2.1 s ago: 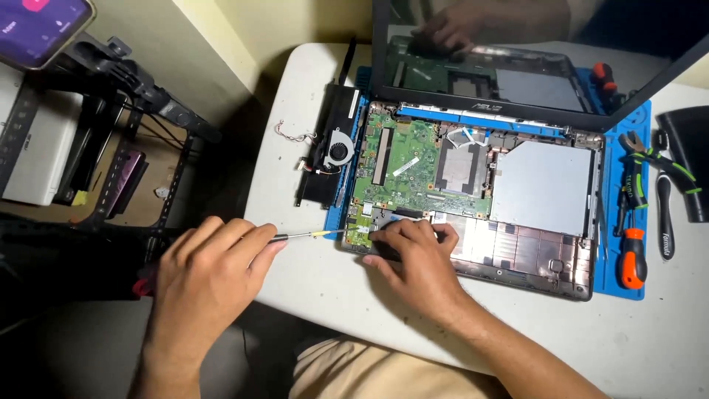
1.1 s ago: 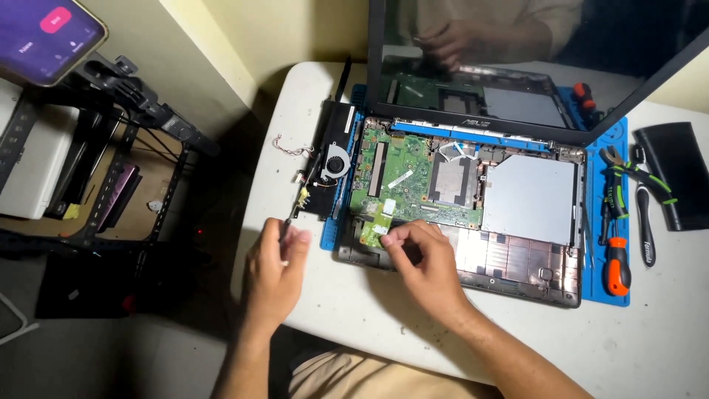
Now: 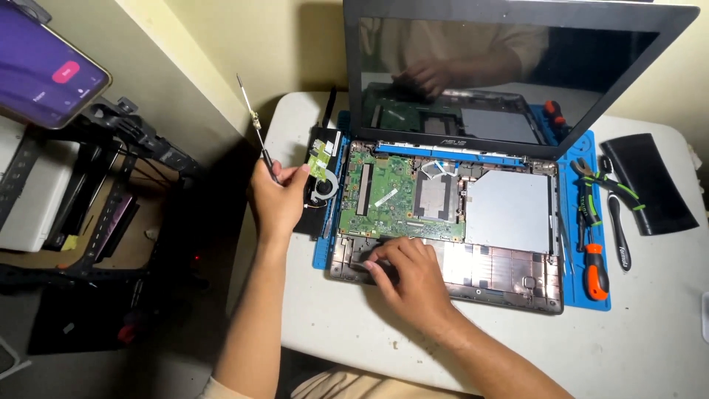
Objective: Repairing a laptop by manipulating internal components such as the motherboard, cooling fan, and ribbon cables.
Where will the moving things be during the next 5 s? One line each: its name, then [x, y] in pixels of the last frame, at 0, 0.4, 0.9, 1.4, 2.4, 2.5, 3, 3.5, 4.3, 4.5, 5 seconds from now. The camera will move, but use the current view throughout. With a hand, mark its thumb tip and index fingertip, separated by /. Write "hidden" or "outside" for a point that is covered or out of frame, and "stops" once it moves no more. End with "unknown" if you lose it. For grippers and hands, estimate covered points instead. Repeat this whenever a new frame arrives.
thin black-handled screwdriver with yellow tape: [259, 134] [276, 124] [287, 127] [357, 208] [415, 213] [422, 212] [440, 208] [451, 205] [470, 213] hidden hidden
small green circuit board: [320, 161] [330, 155] [336, 152] stops
left hand: [306, 168]/[282, 176] [317, 158]/[299, 166] [323, 154]/[300, 175] [337, 221]/[335, 231] [402, 220]/[385, 207] [407, 209]/[394, 204] [420, 195]/[420, 195] [429, 190]/[432, 194] [461, 190]/[457, 196] [489, 191]/[482, 196] [480, 197]/[468, 204]
right hand: [369, 267]/[375, 264] [368, 266]/[371, 261] [369, 266]/[373, 261] [378, 266]/[382, 254] [457, 242]/[481, 201] [457, 244]/[481, 201] [456, 241]/[488, 194] stops

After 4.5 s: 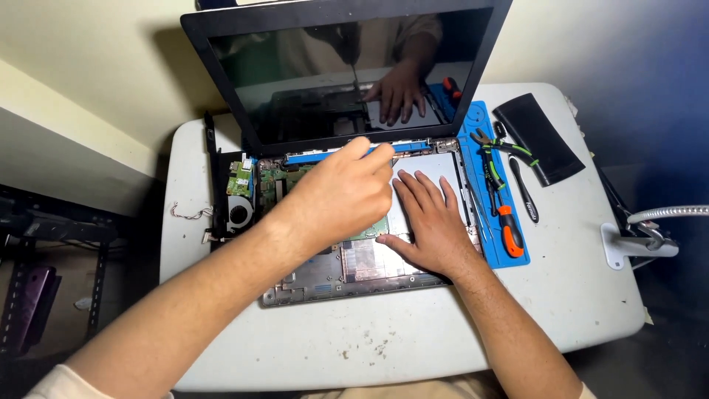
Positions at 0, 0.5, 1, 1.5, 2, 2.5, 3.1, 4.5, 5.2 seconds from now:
thin black-handled screwdriver with yellow tape: hidden hidden hidden hidden hidden hidden hidden [324, 224] [331, 249]
left hand: [379, 185]/[374, 192] [381, 191]/[370, 200] [388, 184]/[376, 196] [391, 180]/[381, 191] [386, 180]/[379, 186] [395, 179]/[388, 187] [393, 176]/[384, 182] [296, 229]/[291, 236] [309, 259]/[299, 262]
right hand: [376, 238]/[395, 184] [377, 239]/[395, 186] [378, 239]/[396, 191] [377, 240]/[396, 192] [377, 239]/[396, 190] [377, 239]/[395, 192] [377, 241]/[395, 193] [389, 222]/[394, 199] [381, 237]/[381, 233]

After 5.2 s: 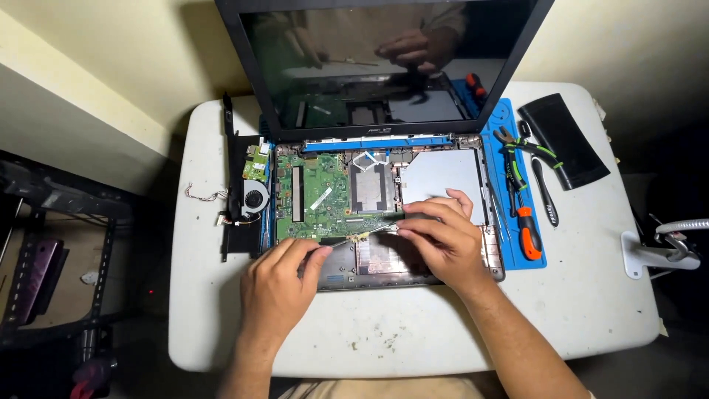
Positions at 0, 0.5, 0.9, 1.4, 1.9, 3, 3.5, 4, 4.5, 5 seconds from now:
thin black-handled screwdriver with yellow tape: [348, 241] [363, 248] [348, 241] [295, 209] [306, 215] hidden hidden hidden hidden hidden
left hand: [326, 250]/[315, 252] [347, 256]/[334, 255] [333, 251]/[320, 246] [277, 214]/[268, 207] [289, 219]/[284, 212] [361, 190]/[353, 206] [345, 177]/[340, 195] [344, 175]/[340, 185] [344, 178]/[342, 183] [339, 179]/[336, 186]
right hand: [399, 232]/[401, 228] [383, 250]/[381, 241] [396, 233]/[394, 231] [383, 239]/[384, 209] [382, 239]/[383, 211] [383, 241]/[388, 214] [383, 240]/[385, 213] stops

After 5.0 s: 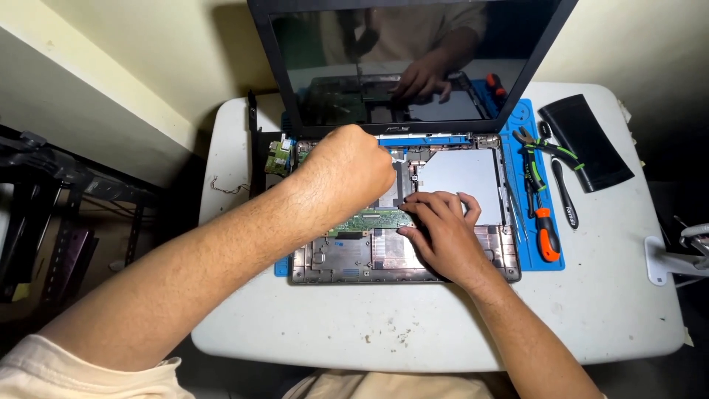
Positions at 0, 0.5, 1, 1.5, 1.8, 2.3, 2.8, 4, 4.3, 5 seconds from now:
left hand: [358, 172]/[355, 179] [357, 169]/[355, 175] [372, 173]/[366, 177] [374, 169]/[367, 175] [370, 172]/[361, 179] [373, 176]/[365, 182] [376, 178]/[369, 186] [355, 219]/[352, 227] [353, 220]/[351, 228] [364, 224]/[359, 227]
right hand: [401, 229]/[403, 209] [400, 230]/[402, 209] [401, 230]/[403, 209] [401, 230]/[403, 210] [401, 230]/[403, 210] [401, 230]/[403, 210] [401, 230]/[402, 210] [430, 197]/[428, 190] [431, 199]/[430, 196] [402, 219]/[400, 216]

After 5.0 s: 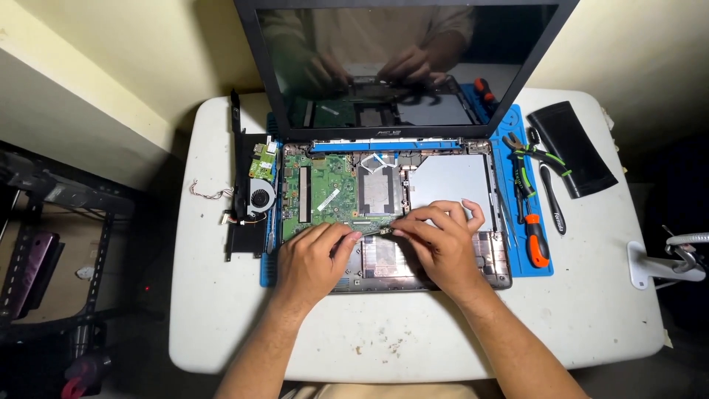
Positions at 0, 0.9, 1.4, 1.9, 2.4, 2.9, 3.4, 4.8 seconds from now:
thin black-handled screwdriver with yellow tape: [372, 233] [309, 182] [311, 183] [316, 180] [317, 181] [323, 183] stops
left hand: [357, 234]/[351, 237] [300, 211]/[298, 208] [299, 211]/[299, 209] [302, 211]/[301, 209] [305, 211]/[304, 209] [308, 214]/[306, 211] [310, 213]/[308, 212] [295, 212]/[308, 210]
right hand: [396, 228]/[394, 226] [331, 314]/[328, 254] [360, 255]/[365, 253] [349, 293]/[356, 266] [358, 264]/[366, 256] [449, 202]/[448, 198] [525, 193]/[522, 188] [444, 211]/[439, 193]

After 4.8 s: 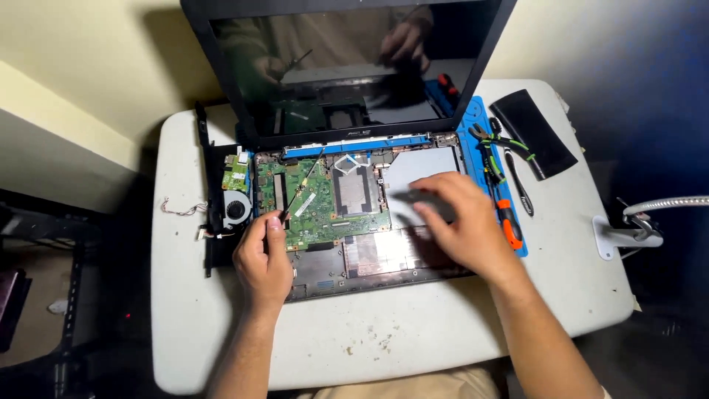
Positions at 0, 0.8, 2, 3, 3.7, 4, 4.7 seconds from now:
thin black-handled screwdriver with yellow tape: [298, 192] [212, 224] [225, 205] hidden hidden [253, 188] hidden
left hand: [270, 221]/[283, 217] [176, 230]/[184, 228] [196, 203]/[203, 205] [241, 175]/[237, 189] [249, 179]/[240, 187] [226, 165]/[215, 181] [235, 161]/[239, 168]
right hand: [416, 205]/[410, 188] [365, 235]/[361, 212] [367, 236]/[365, 218] stops

